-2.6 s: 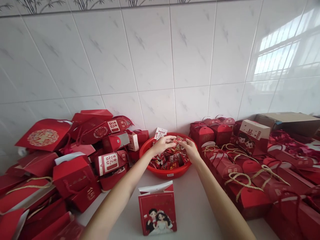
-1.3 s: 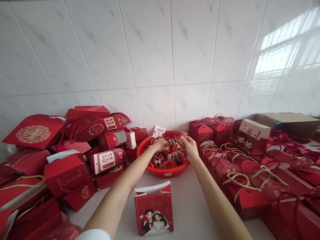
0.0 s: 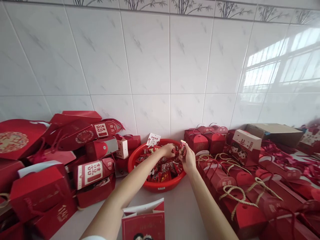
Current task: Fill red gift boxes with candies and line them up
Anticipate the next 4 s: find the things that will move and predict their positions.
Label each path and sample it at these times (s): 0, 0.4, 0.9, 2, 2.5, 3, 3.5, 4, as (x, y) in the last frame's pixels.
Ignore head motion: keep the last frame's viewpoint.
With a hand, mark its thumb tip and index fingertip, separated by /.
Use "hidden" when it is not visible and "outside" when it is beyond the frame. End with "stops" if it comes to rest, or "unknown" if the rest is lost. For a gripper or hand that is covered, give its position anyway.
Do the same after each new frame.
red gift box with bride and groom picture: (144, 225) (144, 225) (144, 225) (144, 225) (144, 225) (144, 225) (152, 212) (154, 214)
handful of wrapped candies: (182, 151) (182, 151) (182, 151) (168, 160) (164, 165) (173, 168) (175, 180) (170, 189)
right hand: (183, 141)/(182, 148) (183, 141)/(182, 147) (182, 141)/(182, 148) (167, 149)/(169, 156) (159, 154)/(162, 157) (165, 153)/(166, 155) (163, 166)/(162, 167) (157, 177)/(158, 184)

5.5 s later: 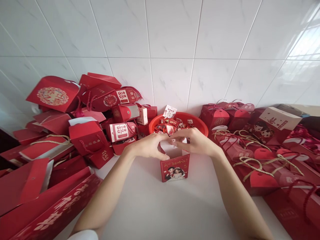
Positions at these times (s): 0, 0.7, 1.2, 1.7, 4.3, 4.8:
red gift box with bride and groom picture: (174, 165) (174, 148) (178, 152) (179, 150) hidden hidden
small red gift box with cord handles: (87, 136) (87, 136) (87, 136) (87, 136) (87, 136) (106, 143)
left hand: (169, 157)/(175, 146) (167, 131)/(168, 118) (171, 133)/(172, 127) (170, 131)/(170, 127) unknown
right hand: (175, 143)/(170, 144) (183, 137)/(177, 130) (188, 128)/(182, 131) (187, 127)/(184, 129) (297, 72)/(287, 70) (169, 116)/(169, 123)

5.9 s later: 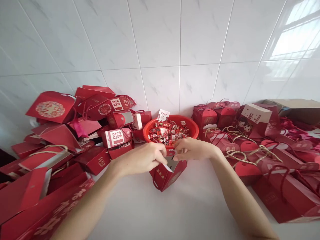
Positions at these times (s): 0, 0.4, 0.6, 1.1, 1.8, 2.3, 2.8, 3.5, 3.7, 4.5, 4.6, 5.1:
small red gift box with cord handles: (167, 172) (168, 180) (169, 180) (164, 176) stops
handful of red wrapped candies: hidden hidden hidden hidden hidden (168, 136) (176, 124) (181, 122) (181, 123) (178, 125) (177, 125) (173, 127)
left hand: (156, 159)/(167, 170) (169, 174)/(155, 184) (164, 178)/(167, 173) (151, 175)/(149, 165) (158, 150)/(154, 152) (162, 146)/(163, 142) (162, 145)/(164, 143) (165, 146)/(167, 145) (166, 139)/(169, 136) (167, 124)/(168, 122) (168, 125)/(169, 123) (168, 129)/(171, 124)
right hand: (174, 160)/(181, 162) (183, 184)/(178, 169) (184, 188)/(174, 171) (182, 184)/(168, 166) (174, 141)/(174, 140) (170, 144)/(167, 136) (174, 127)/(177, 124) (178, 121)/(179, 122) (178, 121)/(180, 122) (176, 121)/(174, 121) (175, 122)/(173, 121) (172, 124)/(172, 124)

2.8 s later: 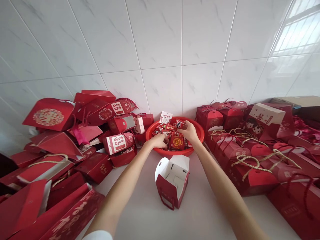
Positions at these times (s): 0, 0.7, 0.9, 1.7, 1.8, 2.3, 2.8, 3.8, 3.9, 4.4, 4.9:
handful of red wrapped candies: (179, 127) (185, 126) (185, 126) (182, 129) (182, 129) (177, 131) (178, 131) (175, 132) (175, 131) (176, 131) (179, 130)
left hand: (166, 149)/(168, 147) (169, 151)/(171, 150) (169, 142)/(173, 140) (171, 127)/(172, 125) (172, 128)/(172, 125) (172, 132)/(175, 127) (174, 135)/(172, 125) (170, 129)/(171, 125) (170, 128)/(170, 125) (168, 129)/(170, 127) (171, 137)/(169, 134)
right hand: (178, 130)/(181, 127) (183, 124)/(184, 125) (182, 124)/(184, 125) (180, 124)/(178, 124) (179, 125)/(177, 125) (176, 128)/(176, 127) (178, 128)/(180, 127) (175, 130)/(174, 129) (175, 129)/(175, 128) (174, 132)/(176, 130) (178, 126)/(179, 126)

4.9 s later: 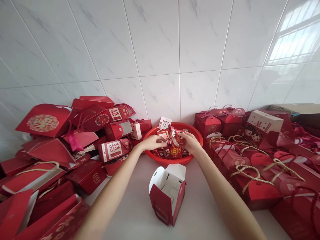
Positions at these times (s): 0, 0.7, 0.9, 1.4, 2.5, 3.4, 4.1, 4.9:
small red gift box with cord handles: (167, 195) (167, 195) (167, 195) (167, 195) (167, 195) (167, 195) (165, 199) (163, 202)
handful of red wrapped candies: (177, 137) (179, 137) (180, 137) (185, 134) (189, 133) (186, 133) (163, 181) (166, 202)
left hand: (169, 144)/(166, 141) (176, 134)/(174, 139) (178, 138)/(173, 142) (178, 134)/(180, 135) (165, 144)/(171, 145) (170, 156)/(169, 161) (145, 218)/(164, 176) (145, 218)/(165, 173)
right hand: (176, 133)/(177, 133) (176, 133)/(176, 132) (178, 131)/(179, 131) (182, 129)/(184, 129) (187, 128)/(188, 127) (183, 128)/(183, 127) (162, 187)/(160, 181) (164, 190)/(162, 185)

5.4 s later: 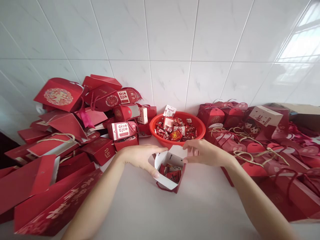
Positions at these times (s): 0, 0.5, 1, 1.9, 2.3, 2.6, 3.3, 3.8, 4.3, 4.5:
small red gift box with cord handles: (170, 171) (171, 172) (169, 178) (181, 176) (180, 171) (182, 170) (183, 168) (190, 167) (238, 118) (260, 104)
right hand: (183, 160)/(184, 154) (185, 175)/(188, 165) (178, 188)/(185, 185) (185, 151)/(183, 152) (194, 150)/(195, 161) (197, 152)/(197, 156) (180, 155)/(185, 160) (193, 147)/(194, 153) (246, 91)/(249, 93) (275, 78)/(277, 77)

